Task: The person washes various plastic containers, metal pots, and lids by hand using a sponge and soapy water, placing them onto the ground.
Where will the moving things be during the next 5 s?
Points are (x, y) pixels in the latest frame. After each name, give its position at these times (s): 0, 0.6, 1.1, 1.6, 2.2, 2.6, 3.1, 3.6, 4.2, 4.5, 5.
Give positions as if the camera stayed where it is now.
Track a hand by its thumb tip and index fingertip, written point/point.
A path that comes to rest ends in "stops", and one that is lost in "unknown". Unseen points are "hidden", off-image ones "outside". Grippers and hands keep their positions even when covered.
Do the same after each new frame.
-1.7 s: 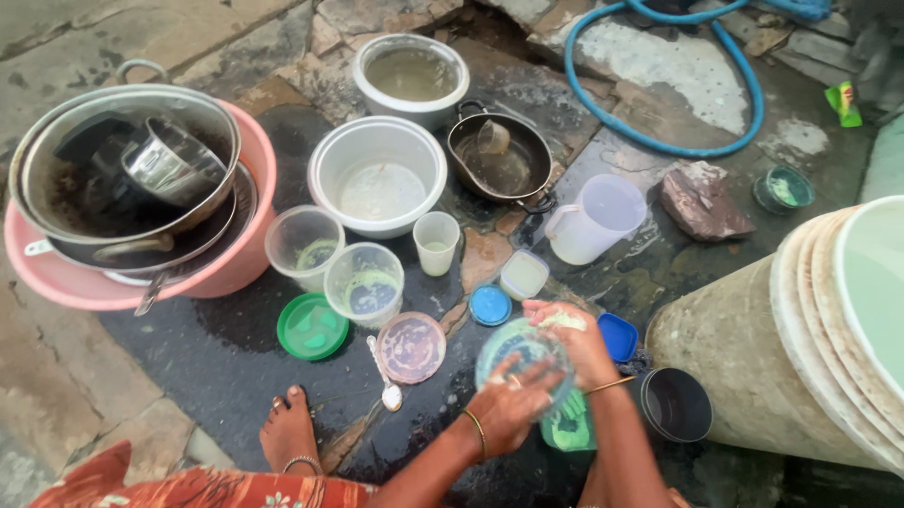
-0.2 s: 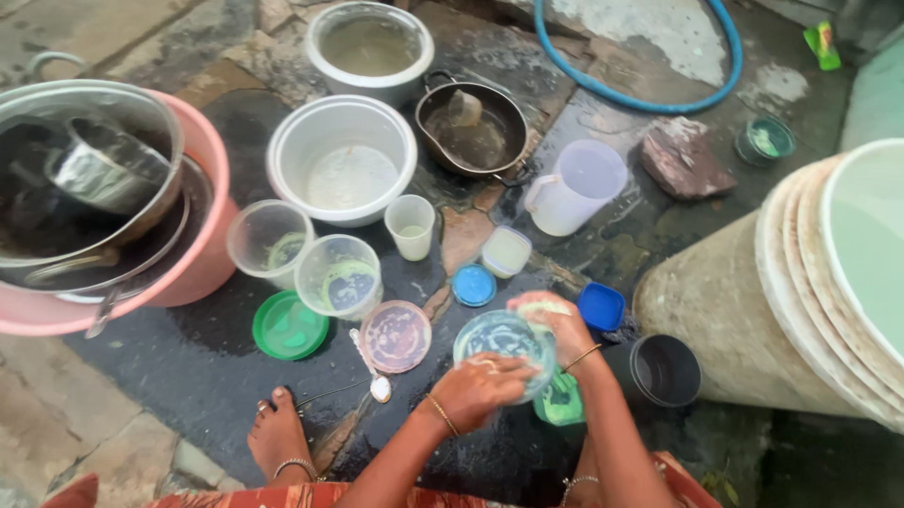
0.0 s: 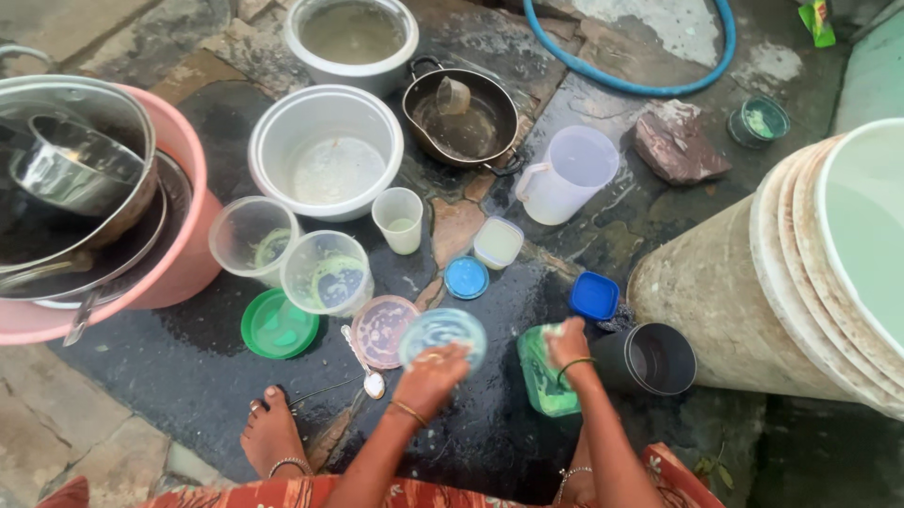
round translucent pale blue lid: (442, 343) (394, 342) (383, 341) stops
small square dark blue lid: (593, 295) (593, 295) (584, 299) (533, 259) (430, 328) (410, 330) (421, 348) (419, 344) (411, 325) (439, 328) (452, 316)
pale green soapy sponge: (552, 332) (540, 365) (545, 327) (549, 288) (475, 322) (406, 337) (424, 345) (432, 333) (419, 350) (440, 328) (475, 292)
left hand: (454, 374)/(467, 368) (444, 373)/(434, 336) (445, 366)/(449, 340) (477, 350)/(470, 321) (411, 311)/(431, 291) (373, 296)/(417, 290) (399, 305)/(437, 309) (407, 308)/(436, 306) (388, 296)/(419, 286) (413, 298)/(442, 294) (431, 292)/(450, 294)
right hand: (548, 330)/(562, 321) (543, 377)/(536, 365) (568, 327)/(577, 314) (557, 279)/(552, 269) (469, 310)/(469, 308) (427, 355)/(407, 338) (443, 365)/(428, 359) (439, 348)/(427, 328) (424, 351)/(420, 336) (461, 306)/(464, 321) (484, 295)/(489, 277)

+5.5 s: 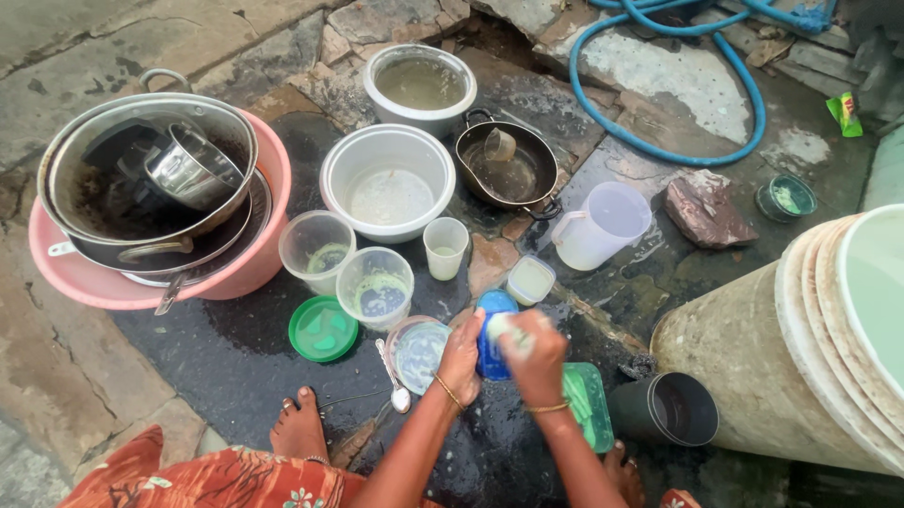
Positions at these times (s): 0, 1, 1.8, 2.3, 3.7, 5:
small square dark blue lid: (494, 347) (489, 347) (493, 325) (517, 336) (529, 351) (518, 354)
pale green soapy sponge: (504, 330) (484, 333) (511, 324) (559, 319) (535, 318) (530, 317)
left hand: (475, 308)/(494, 314) (465, 306)/(482, 315) (457, 305)/(483, 307) (484, 314)/(503, 321) (519, 361)/(527, 337) (517, 365)/(521, 354)
right hand: (502, 334)/(507, 325) (491, 344)/(493, 332) (509, 331)/(518, 330) (559, 317)/(569, 309) (547, 308)/(535, 310) (532, 312)/(532, 325)

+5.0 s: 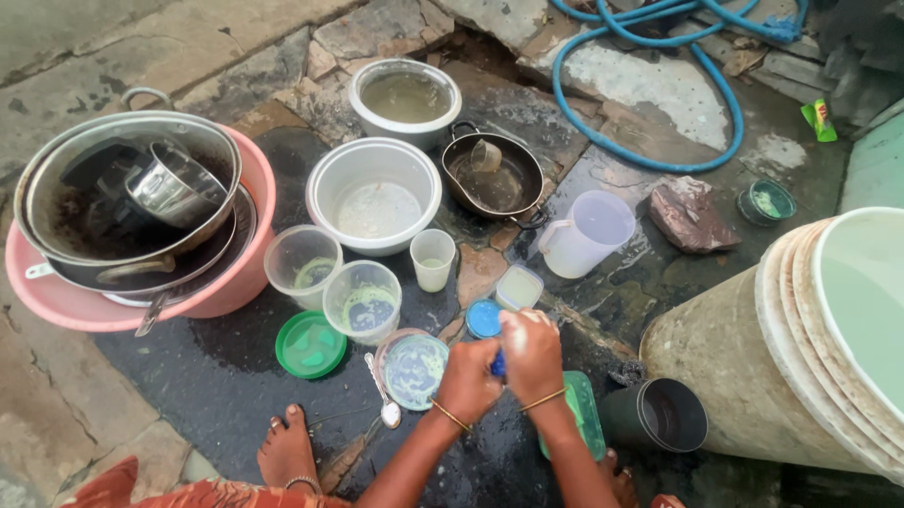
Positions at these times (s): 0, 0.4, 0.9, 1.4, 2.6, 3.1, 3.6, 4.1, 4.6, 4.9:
small square dark blue lid: (499, 361) (498, 362) (498, 363) (474, 336) (450, 339) (465, 358) (422, 367) (431, 378) stops
round green plastic lid: (311, 344) (311, 344) (311, 344) (311, 344) (311, 344) (311, 344) (311, 344) (311, 344) (310, 360) (330, 366)
pale green soapy sponge: (510, 325) (496, 332) (493, 339) (490, 348) (475, 358) (561, 357) (554, 395) (528, 374) (539, 378) (539, 363)
left hand: (498, 373)/(502, 361) (508, 379)/(503, 370) (496, 369)/(498, 361) (472, 344)/(469, 321) (426, 325)/(439, 328) (469, 354)/(460, 349) (426, 416)/(427, 370) (337, 405)/(331, 371) (278, 370)/(281, 372) (266, 366)/(288, 362)
right hand: (511, 319)/(513, 332) (500, 325)/(506, 336) (516, 318)/(502, 325) (508, 322)/(507, 305) (483, 368)/(477, 367) (568, 349)/(570, 335) (545, 404)/(536, 385) (529, 413)/(514, 385) (544, 369)/(537, 362) (549, 346)/(539, 344)

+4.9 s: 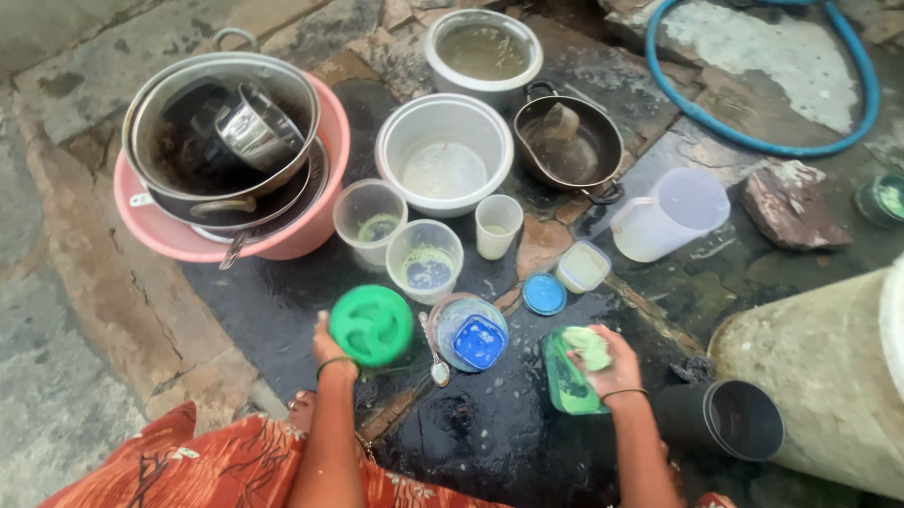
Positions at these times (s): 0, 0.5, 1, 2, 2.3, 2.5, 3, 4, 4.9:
round green plastic lid: (371, 326) (505, 361) (502, 306) (508, 332) (528, 330) (505, 342) (507, 337) (515, 350) (511, 337)
pale green soapy sponge: (588, 347) (573, 335) (551, 317) (512, 385) (495, 361) (497, 370) (518, 318) (506, 341) (498, 338)
left hand: (319, 316)/(338, 315) (499, 302)/(487, 312) (487, 290)/(480, 267) (497, 303)/(502, 280) (511, 318)/(509, 279) (488, 316)/(496, 294) (487, 299)/(492, 291) (505, 308)/(515, 299) (499, 302)/(505, 291)
right hand: (601, 331)/(590, 328) (497, 381)/(496, 350) (527, 332)/(544, 312) (513, 367)/(507, 350) (506, 374)/(504, 355) (523, 367)/(519, 349) (509, 348)/(513, 324) (523, 343)/(522, 324) (506, 355)/(505, 340)

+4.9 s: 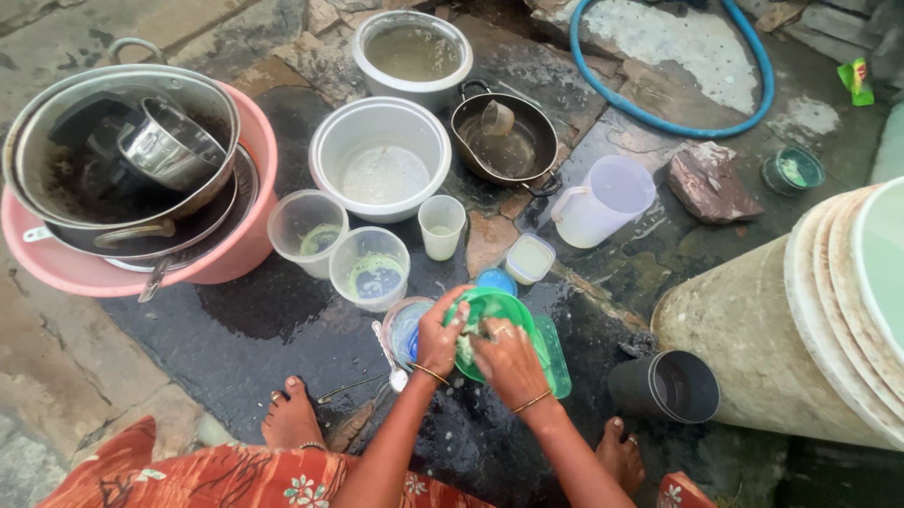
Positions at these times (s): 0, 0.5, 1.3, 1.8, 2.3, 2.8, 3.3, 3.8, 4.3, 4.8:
round green plastic lid: (490, 333) (474, 320) (490, 356) (506, 348) (484, 327) (471, 328) (473, 329) (483, 343) (474, 323) (461, 312)
pale green soapy sponge: (469, 339) (459, 351) (466, 322) (472, 323) (470, 320) (477, 316) (487, 311) (468, 332) (473, 343) (471, 327)
left hand: (467, 304)/(471, 292) (442, 302)/(442, 287) (474, 314)/(485, 305) (469, 315)/(480, 299) (449, 302)/(458, 287) (441, 305)/(443, 288) (452, 306)/(453, 286) (463, 312)/(463, 294) (440, 309)/(446, 291) (439, 305)/(429, 286)
right hand: (478, 354)/(475, 341) (464, 356)/(463, 354) (490, 348)/(476, 336) (478, 343)/(476, 331) (475, 351)/(469, 332) (472, 353)/(482, 318) (474, 355)/(485, 323) (462, 356)/(474, 323) (534, 323)/(536, 327) (673, 353)/(664, 357)

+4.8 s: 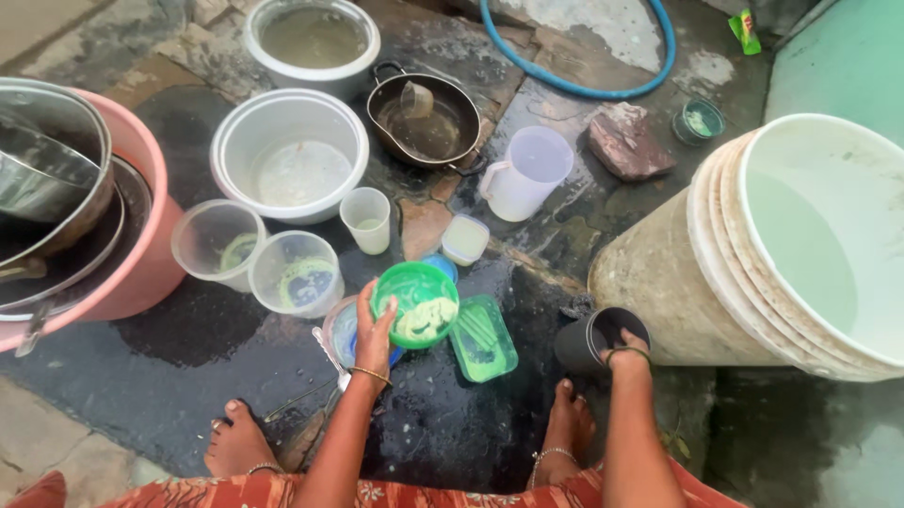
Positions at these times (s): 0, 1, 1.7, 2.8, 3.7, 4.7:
round green plastic lid: (414, 305) (392, 312) (391, 305) (419, 294) (429, 321) (453, 337)
pale green soapy sponge: (425, 319) (407, 322) (405, 314) (410, 308) (426, 340) (500, 308)
left hand: (390, 300)/(379, 281) (376, 307)/(354, 286) (370, 298)/(356, 282) (380, 289)/(382, 259) (417, 306)/(416, 276) (425, 312)/(440, 305)
right hand: (627, 320)/(620, 325) (594, 280)/(586, 254) (577, 402)/(586, 399) (413, 348)/(401, 323) (431, 355)/(421, 335) (479, 296)/(478, 326)

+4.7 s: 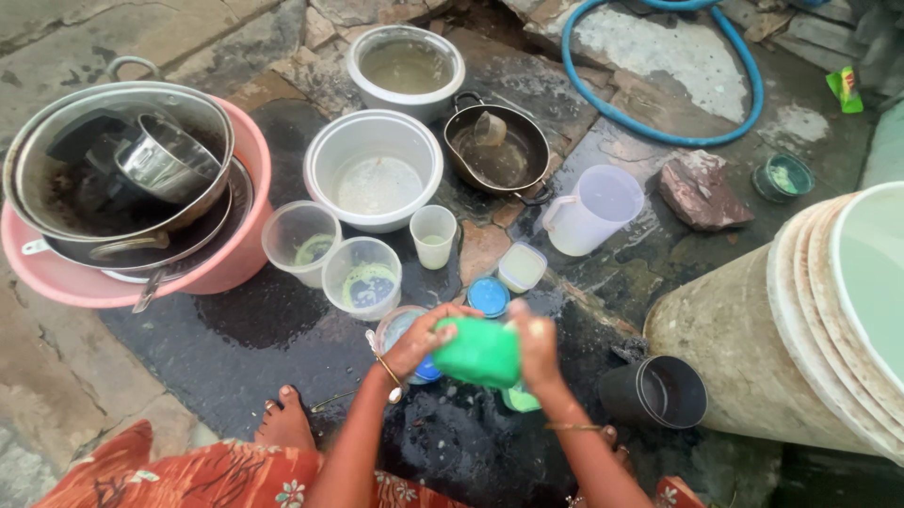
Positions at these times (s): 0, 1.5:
round green plastic lid: (477, 351) (485, 314)
pale green soapy sponge: (525, 327) (505, 329)
left hand: (453, 323)/(467, 319) (511, 360)/(508, 340)
right hand: (506, 314)/(502, 344) (502, 307)/(509, 283)

